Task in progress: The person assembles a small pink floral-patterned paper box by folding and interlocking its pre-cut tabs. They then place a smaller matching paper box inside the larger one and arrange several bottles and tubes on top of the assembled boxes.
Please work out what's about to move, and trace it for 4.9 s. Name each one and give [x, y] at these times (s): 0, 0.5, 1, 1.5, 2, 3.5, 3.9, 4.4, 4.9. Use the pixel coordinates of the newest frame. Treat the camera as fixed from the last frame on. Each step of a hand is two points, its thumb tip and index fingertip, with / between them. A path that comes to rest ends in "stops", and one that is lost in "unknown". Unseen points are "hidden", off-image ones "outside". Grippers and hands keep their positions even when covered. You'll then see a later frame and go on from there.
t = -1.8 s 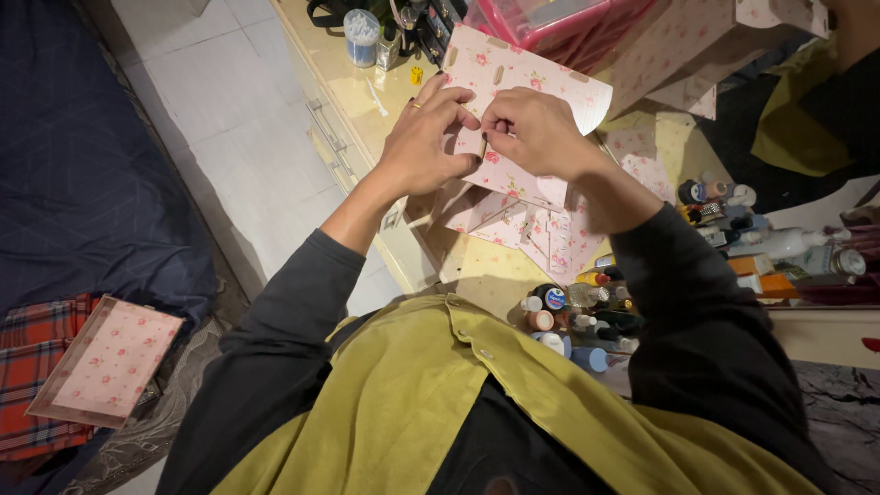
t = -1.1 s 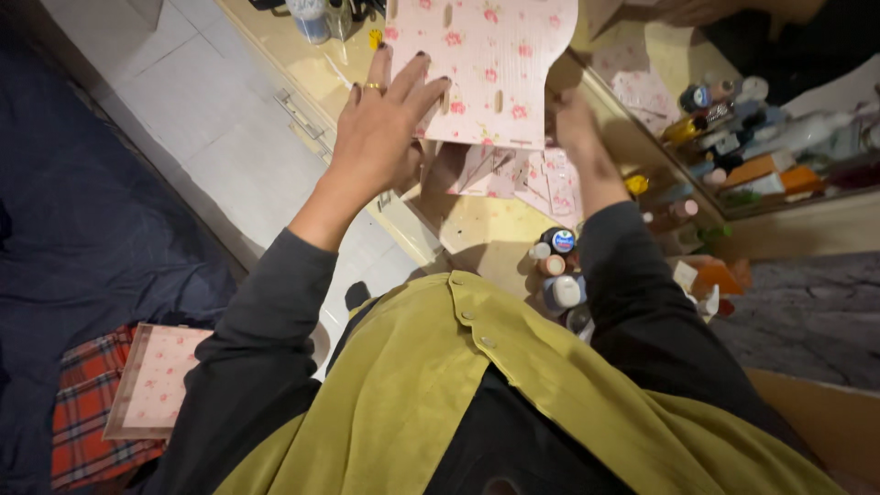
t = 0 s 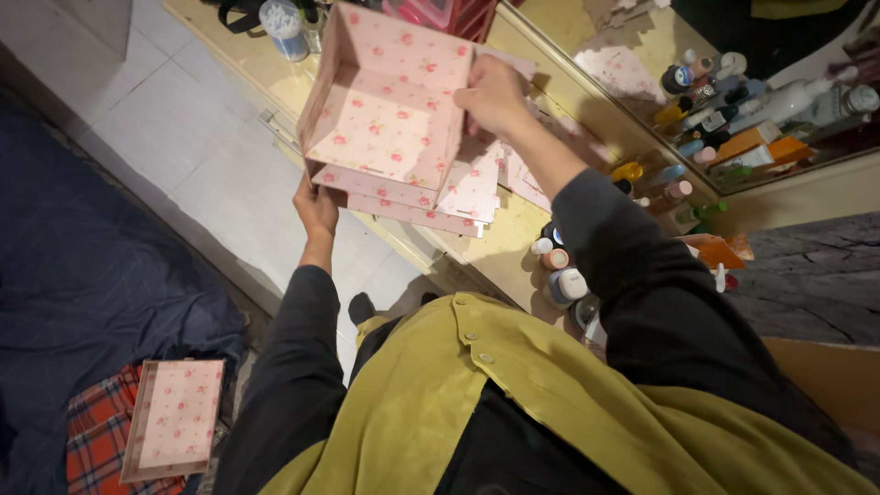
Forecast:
pink floral organizer box: [406, 121] [396, 116] [420, 109] [427, 114] [509, 100] [448, 99] stops
pink floral panel with long slot: [539, 168] [539, 168] [539, 168] [539, 168] [539, 168] [601, 127] [596, 120] [609, 26] [533, 13]
left hand: [325, 175]/[318, 160] [329, 190]/[329, 173] [418, 40]/[435, 17] [445, 49]/[449, 42] [430, 42]/[423, 43] [352, 74]/[361, 46] [349, 67]/[357, 40] [319, 46]/[328, 18] outside
right hand: [459, 96]/[470, 89] [444, 113]/[458, 99] [448, 113]/[460, 96] [497, 215]/[503, 203] [619, 134]/[630, 119] [536, 158]/[529, 138] [538, 137]/[538, 125] [634, 7]/outside unknown

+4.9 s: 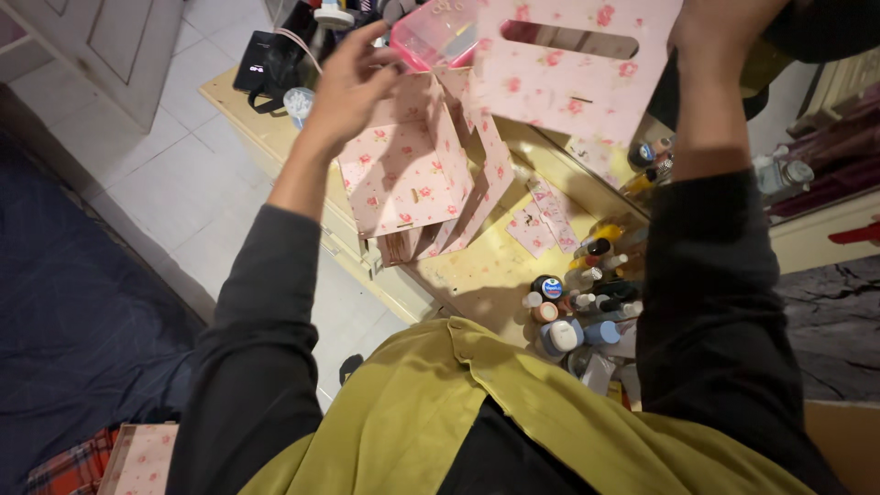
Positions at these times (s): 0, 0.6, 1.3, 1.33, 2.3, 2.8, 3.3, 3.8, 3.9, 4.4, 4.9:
pink floral organizer box: [419, 168] [419, 168] [419, 168] [419, 168] [419, 168] [419, 168] [419, 168] [420, 217] [419, 218] [421, 221] [429, 194]
pink floral panel with long slot: [495, 99] [418, 85] [415, 117] [415, 118] [410, 125] [412, 126] [412, 134] [401, 132] [398, 132] [403, 133] [412, 134]
left hand: [391, 73]/[383, 27] [330, 46]/[325, 44] [332, 87]/[335, 67] [332, 87]/[333, 66] [331, 90]/[329, 90] [331, 84]/[327, 85] [330, 93]/[331, 82] [325, 89]/[327, 83] [326, 90]/[325, 86] [330, 93]/[322, 87] [337, 99]/[328, 93]

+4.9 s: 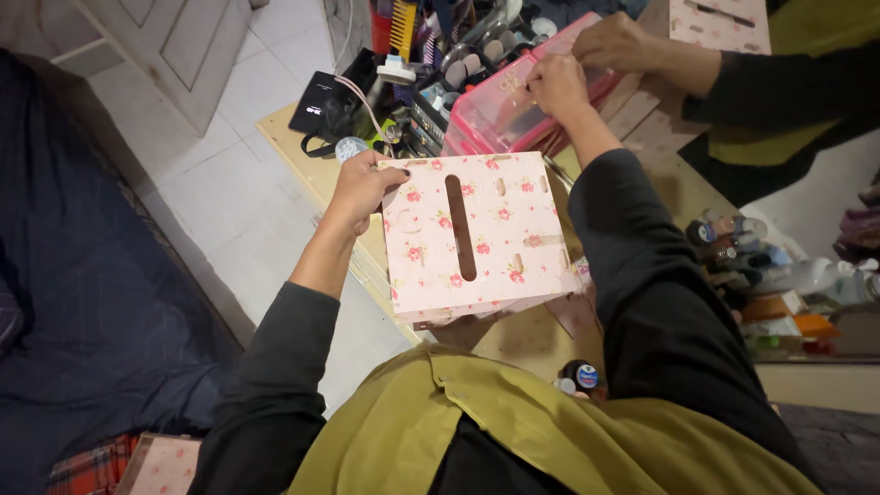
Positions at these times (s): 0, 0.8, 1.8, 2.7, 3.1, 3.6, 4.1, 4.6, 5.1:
pink floral organizer box: [474, 268] [467, 277] [466, 283] [467, 281] [468, 281] [466, 281] [468, 276] [464, 297] [467, 285]
pink floral panel with long slot: [474, 228] [470, 236] [467, 239] [466, 240] [467, 241] [464, 243] [464, 238] [459, 245] [463, 232]
left hand: [403, 174]/[396, 167] [402, 177]/[394, 171] [400, 181]/[392, 174] [468, 185]/[487, 163] [464, 188]/[484, 169] [459, 188]/[478, 165] [398, 170]/[407, 153] [450, 151]/[448, 146] [403, 164]/[398, 164]
right hand: [534, 81]/[531, 80] [511, 180]/[498, 168] [527, 169]/[525, 163] [506, 175]/[496, 171] [515, 175]/[506, 168] [539, 107]/[526, 99] [523, 80]/[522, 76] [468, 149]/[468, 148] [425, 161]/[426, 160]

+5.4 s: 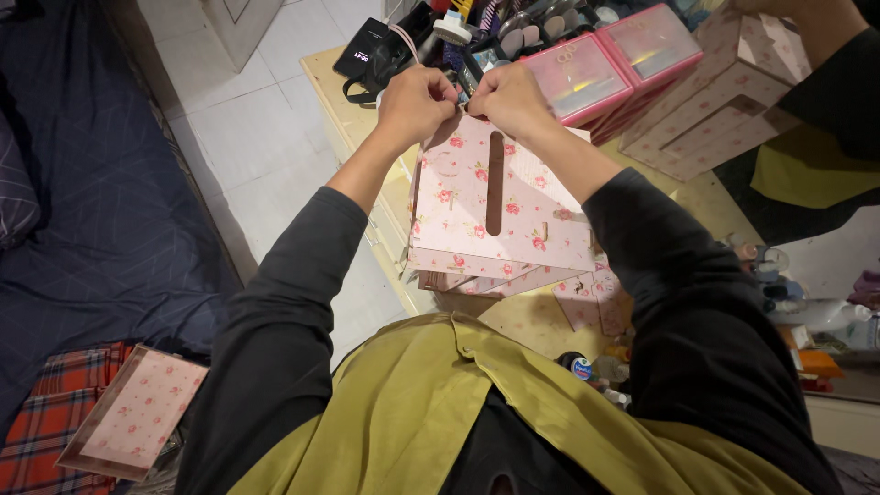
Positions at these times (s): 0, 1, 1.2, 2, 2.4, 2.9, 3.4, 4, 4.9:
pink floral panel with long slot: [503, 188] [503, 190] [504, 190] [501, 202] [510, 207] [513, 204] [505, 206] [506, 193] [512, 187]
left hand: [452, 106]/[448, 102] [456, 114]/[452, 111] [456, 114]/[451, 112] [456, 122]/[449, 118] [543, 145]/[571, 128] [560, 151]/[593, 155] [548, 144]/[576, 141] [466, 98]/[479, 88] [517, 148]/[543, 144]
right hand: [475, 109]/[479, 108] [479, 114]/[482, 108] [485, 120]/[485, 115] [573, 56]/[580, 52] [598, 153]/[600, 150] [608, 174]/[606, 174] [611, 129]/[604, 126] [568, 49]/[568, 47] [561, 157]/[554, 156]

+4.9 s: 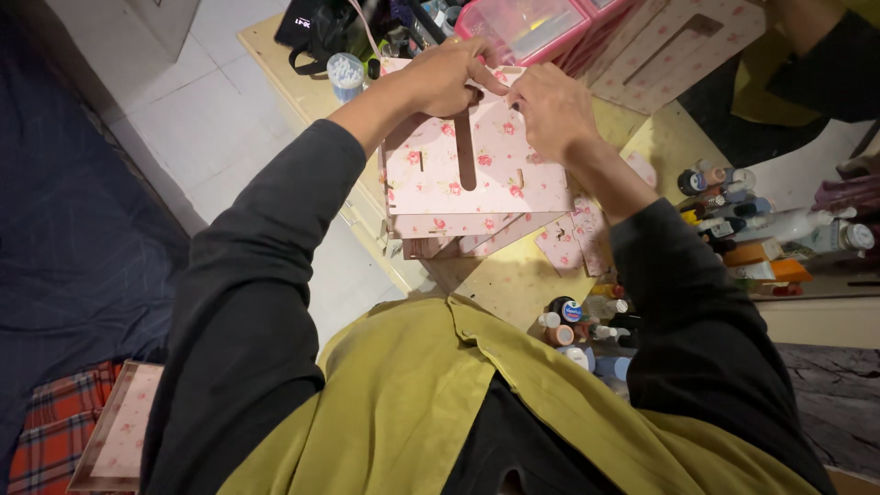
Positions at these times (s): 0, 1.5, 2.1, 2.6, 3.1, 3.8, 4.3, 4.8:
pink floral organizer box: [470, 199] [457, 202] [451, 194] [449, 192] [444, 193] [434, 178] [444, 180] [461, 170]
pink floral panel with long slot: [473, 144] [454, 151] [451, 128] [449, 126] [449, 126] [434, 101] [446, 105] [478, 111]
left hand: [474, 103]/[501, 95] [472, 117]/[512, 110] [496, 147]/[528, 158] [502, 144]/[525, 154] [338, 61]/[349, 55] [372, 200]/[372, 199] [387, 221]/[387, 220] [381, 218]/[377, 215]
right hand: [520, 106]/[513, 106] [552, 150]/[549, 150] [550, 161]/[543, 159] [550, 178]/[541, 175] [643, 172]/[638, 166] [523, 150]/[519, 127] [530, 148]/[525, 136] [563, 172]/[553, 162]

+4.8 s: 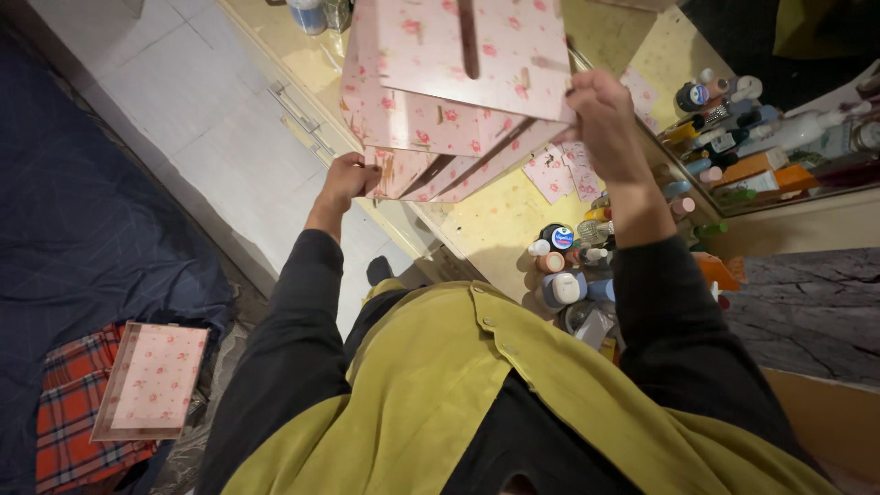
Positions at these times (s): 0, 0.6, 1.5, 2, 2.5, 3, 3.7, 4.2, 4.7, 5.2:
pink floral organizer box: [461, 110] [479, 106] [501, 105] [519, 97] [548, 106] [548, 106] [548, 106] [548, 106] [548, 106] [545, 123]
pink floral panel with long slot: [476, 39] [581, 111] [581, 139] [591, 135] [601, 134] stops
narrow pink printed strip: [583, 168] [583, 168] [583, 168] [608, 144] [603, 143] [621, 138] [524, 146] [469, 167] [482, 155] [499, 143]
left hand: [378, 170]/[374, 167] [372, 119]/[366, 116] [409, 90]/[400, 90] [409, 105]/[399, 99] [414, 104]/[410, 85] [436, 78]/[443, 62] [505, 122]/[508, 112] [429, 158]/[430, 147] [413, 158]/[414, 147] [425, 149]/[427, 146]
right hand: [576, 102]/[565, 91] [567, 190]/[556, 180] [553, 180]/[544, 186] [609, 159]/[629, 148] [600, 160]/[627, 138] [630, 141]/[638, 135] [543, 165]/[549, 145] [514, 183]/[514, 174] [530, 175]/[527, 165] [548, 170]/[545, 159]

